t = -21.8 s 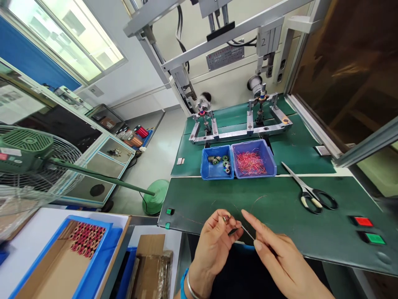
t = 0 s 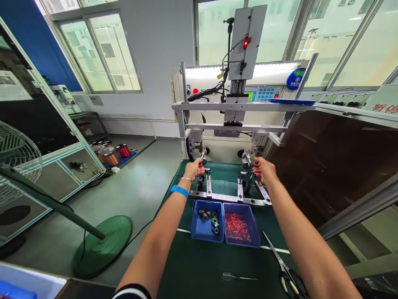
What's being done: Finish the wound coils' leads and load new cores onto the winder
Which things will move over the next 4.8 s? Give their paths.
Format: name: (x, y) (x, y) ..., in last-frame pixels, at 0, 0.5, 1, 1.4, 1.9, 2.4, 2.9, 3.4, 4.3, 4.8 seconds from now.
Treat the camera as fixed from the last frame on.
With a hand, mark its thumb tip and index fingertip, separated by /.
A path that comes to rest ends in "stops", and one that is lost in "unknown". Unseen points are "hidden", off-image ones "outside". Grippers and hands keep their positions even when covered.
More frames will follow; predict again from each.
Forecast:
red wound coil: (201, 165) (179, 239) (197, 277) stops
copper wound coil: (256, 164) (200, 286) (203, 288) stops
green unwound core: hidden hidden hidden (212, 227) (236, 236) (253, 171) (250, 173) stops
green unwound core: hidden hidden hidden hidden (206, 214) (202, 211) (201, 212) (203, 216) (201, 182) (200, 170)
left hand: (202, 155)/(203, 158) (186, 241)/(187, 232) (195, 262)/(199, 243) (205, 213)/(209, 216) (210, 217)/(210, 209) (207, 214)/(208, 203) (207, 218)/(205, 205) (213, 226)/(208, 214) unknown
right hand: (254, 156)/(251, 160) outside/(193, 287) (203, 213)/(206, 210) (218, 226)/(217, 227) (229, 240)/(222, 225) (249, 168)/(253, 167) (249, 177)/(251, 175) stops

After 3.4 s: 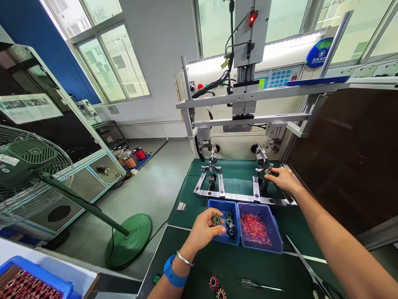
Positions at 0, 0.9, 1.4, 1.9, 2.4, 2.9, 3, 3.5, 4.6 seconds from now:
green unwound core: (216, 219) (212, 182) (211, 170) stops
small metal collar: hidden (231, 233) (231, 233) (231, 233) (231, 230) (208, 159) (211, 162) (210, 167) (210, 168)
small metal collar: hidden (231, 227) (231, 227) (231, 227) (234, 219) (250, 194) (253, 189) (269, 165) (266, 171)

